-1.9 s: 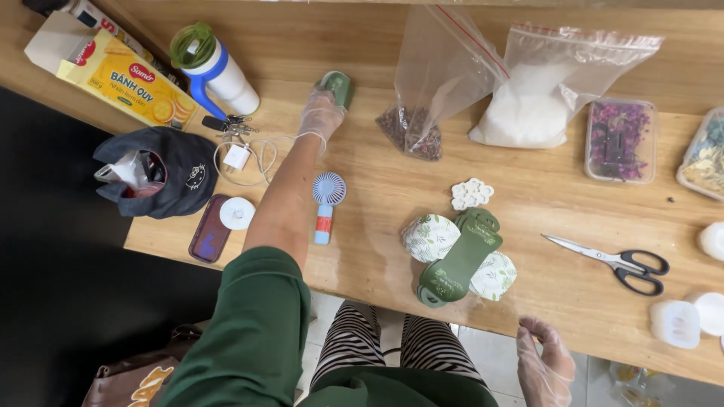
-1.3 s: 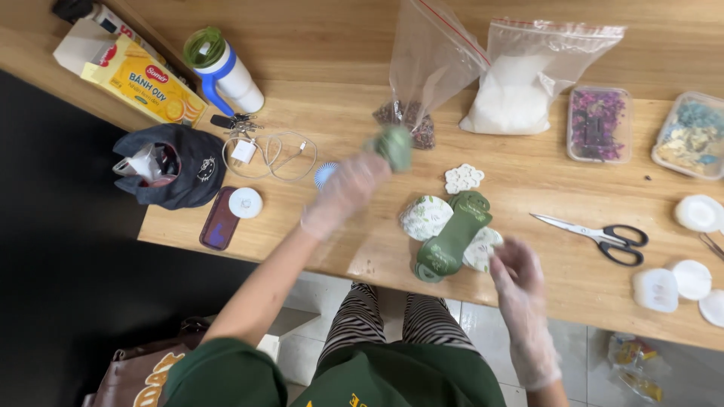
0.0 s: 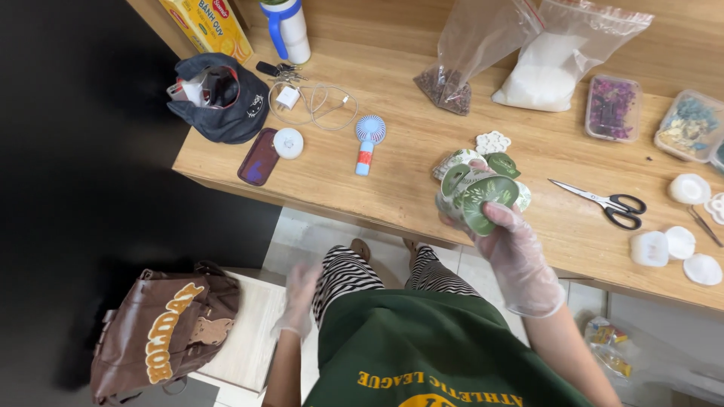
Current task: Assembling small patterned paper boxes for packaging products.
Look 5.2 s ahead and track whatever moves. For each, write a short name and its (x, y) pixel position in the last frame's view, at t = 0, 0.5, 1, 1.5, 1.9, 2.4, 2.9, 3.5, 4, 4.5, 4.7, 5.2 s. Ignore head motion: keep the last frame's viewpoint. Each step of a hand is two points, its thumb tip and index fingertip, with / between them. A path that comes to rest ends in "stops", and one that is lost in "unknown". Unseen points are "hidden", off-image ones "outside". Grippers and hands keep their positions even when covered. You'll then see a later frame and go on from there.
green and white leaf-patterned paper box: (480, 200) (442, 227) (452, 231) (474, 228) (465, 217) (453, 209) (480, 223) (462, 241) (464, 265) (482, 227) (484, 220) (456, 214)
left hand: (316, 266)/(304, 261) (442, 241)/(418, 189) (447, 239)/(437, 171) (455, 212)/(447, 207) (444, 207)/(433, 203) (438, 205)/(432, 200) (451, 213)/(444, 204) (414, 204)/(402, 180) (450, 240)/(445, 207) (432, 242)/(432, 232) (449, 230)/(448, 227) (422, 208)/(426, 217)
right hand: (486, 210)/(472, 165) (457, 254)/(468, 180) (454, 232)/(457, 223) (469, 220)/(475, 218) (460, 223)/(464, 223) (451, 220)/(454, 217) (455, 224)/(468, 199) (527, 235)/(516, 240) (460, 271)/(451, 198) (447, 218)/(503, 186) (448, 215)/(507, 196) (430, 242)/(477, 207)

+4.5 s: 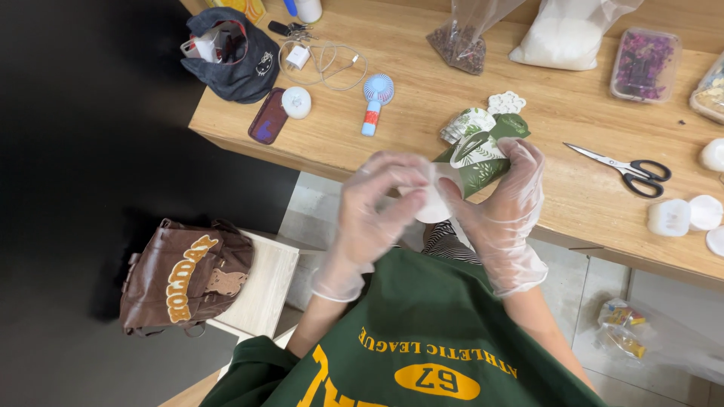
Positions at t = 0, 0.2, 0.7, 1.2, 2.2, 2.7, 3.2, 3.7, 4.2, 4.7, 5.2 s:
green and white leaf-patterned paper box: (466, 172) (472, 165) (443, 157) (398, 156) (394, 169) (411, 175) (423, 171) (430, 170) (420, 170) (441, 187) (499, 137)
left hand: (423, 196)/(423, 185) (444, 186)/(444, 185) (421, 166)/(424, 176) (419, 175)/(412, 172) (404, 181)/(402, 178) (416, 177)/(412, 173) (420, 160)/(404, 149) (400, 179)/(393, 132) (423, 198)/(426, 186) (415, 176)/(418, 161) (485, 129)/(477, 119)
right hand: (446, 178)/(504, 143) (446, 174)/(505, 152) (424, 199)/(469, 158) (446, 184)/(438, 177) (428, 195)/(429, 188) (438, 196)/(438, 190) (414, 194)/(429, 153) (494, 165)/(489, 145) (507, 167)/(489, 152) (455, 184)/(453, 173) (528, 140)/(530, 142)

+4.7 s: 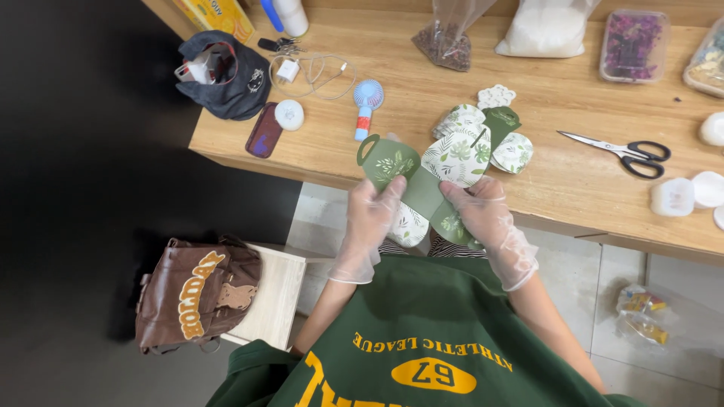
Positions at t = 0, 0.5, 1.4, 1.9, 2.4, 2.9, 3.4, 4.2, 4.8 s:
green and white leaf-patterned paper box: (430, 190) (487, 135) (457, 137) (479, 165) (434, 196) (454, 200) (431, 156) (430, 132) (574, 78)
stack of flat green patterned box blanks: (490, 132) (490, 132) (462, 101) (463, 122) (414, 158) (448, 180) (422, 134) (405, 117) (418, 81)
left hand: (402, 181)/(404, 166) (471, 128)/(462, 119) (456, 145)/(456, 131) (394, 152)/(361, 116) (406, 161)/(405, 124) (413, 186)/(427, 165) (402, 161)/(400, 160) (393, 128)/(399, 131) (394, 97)/(388, 101)
right hand: (444, 186)/(441, 175) (516, 134)/(519, 136) (493, 169)/(468, 158) (457, 173)/(459, 160) (426, 223)/(419, 201) (467, 204)/(460, 179) (428, 159)/(441, 143) (461, 131)/(460, 131) (595, 121)/(597, 110)

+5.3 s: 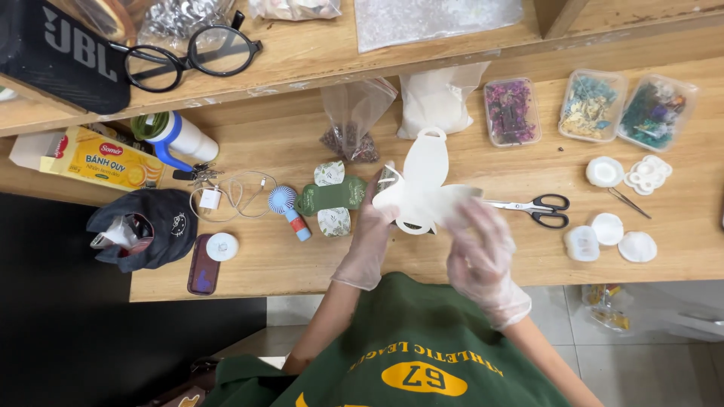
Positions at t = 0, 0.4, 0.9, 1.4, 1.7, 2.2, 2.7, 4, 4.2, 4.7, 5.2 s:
green and white leaf-patterned paper box: (423, 194) (423, 193) (417, 231) (413, 226) (412, 239) (422, 257) (412, 279) (394, 391) (384, 404) outside (387, 400)
left hand: (400, 209)/(389, 165) (400, 209)/(388, 151) (395, 192)/(406, 177) (373, 178)/(370, 170) (398, 181)/(397, 171) (415, 223)/(420, 195) (392, 238)/(401, 198) (368, 334)/(365, 332) (356, 360)/(349, 358) (363, 365)/(361, 361) (359, 382)/(354, 383)
right hand: (459, 240)/(447, 223) (446, 204)/(464, 158) (470, 177)/(454, 148) (445, 177)/(451, 158) (424, 194)/(430, 192) (426, 224)/(431, 219) (407, 234)/(405, 215) (411, 340)/(406, 340) (433, 370)/(425, 362) (432, 387)/(432, 376) (428, 347)/(425, 336)

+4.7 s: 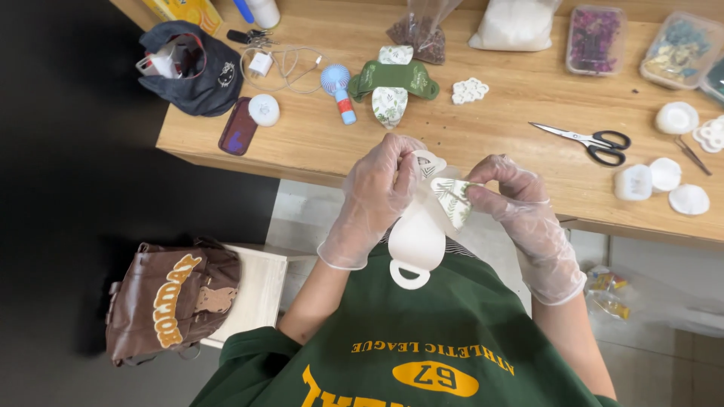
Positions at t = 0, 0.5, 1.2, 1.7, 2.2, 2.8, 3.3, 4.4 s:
green and white leaf-patterned paper box: (427, 213) (428, 187) (432, 198) (432, 197) (425, 195) (431, 177) (432, 181) (424, 168)
left hand: (411, 154)/(410, 152) (411, 152)/(409, 146) (427, 178)/(431, 162) (436, 174)/(442, 161) (430, 163)/(435, 148) (436, 159)/(422, 153) (415, 148)/(410, 115) (406, 163)/(405, 115)
right hand: (471, 196)/(473, 189) (483, 150)/(482, 142) (448, 165)/(453, 165) (446, 165)/(455, 155) (446, 159)/(453, 154) (445, 160)/(448, 157) (459, 152)/(465, 151) (468, 168)/(461, 168)

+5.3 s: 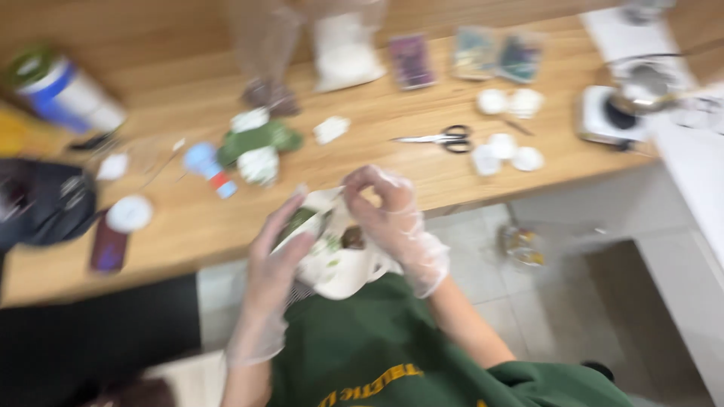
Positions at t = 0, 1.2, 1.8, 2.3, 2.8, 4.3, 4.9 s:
green and white leaf-patterned paper box: (328, 243) (316, 227) (309, 231) (306, 229) (301, 232) (296, 221) (307, 203)
left hand: (312, 236)/(302, 199) (294, 234)/(283, 190) (279, 234)/(280, 200) (298, 245)/(284, 191) (259, 226)/(287, 201) (296, 239)/(263, 209) (297, 211)/(279, 200)
right hand: (352, 195)/(353, 187) (389, 220)/(356, 209) (346, 212)/(346, 211) (329, 215)/(326, 214) (322, 220)/(316, 219) (312, 219)/(309, 219) (316, 205)/(315, 206)

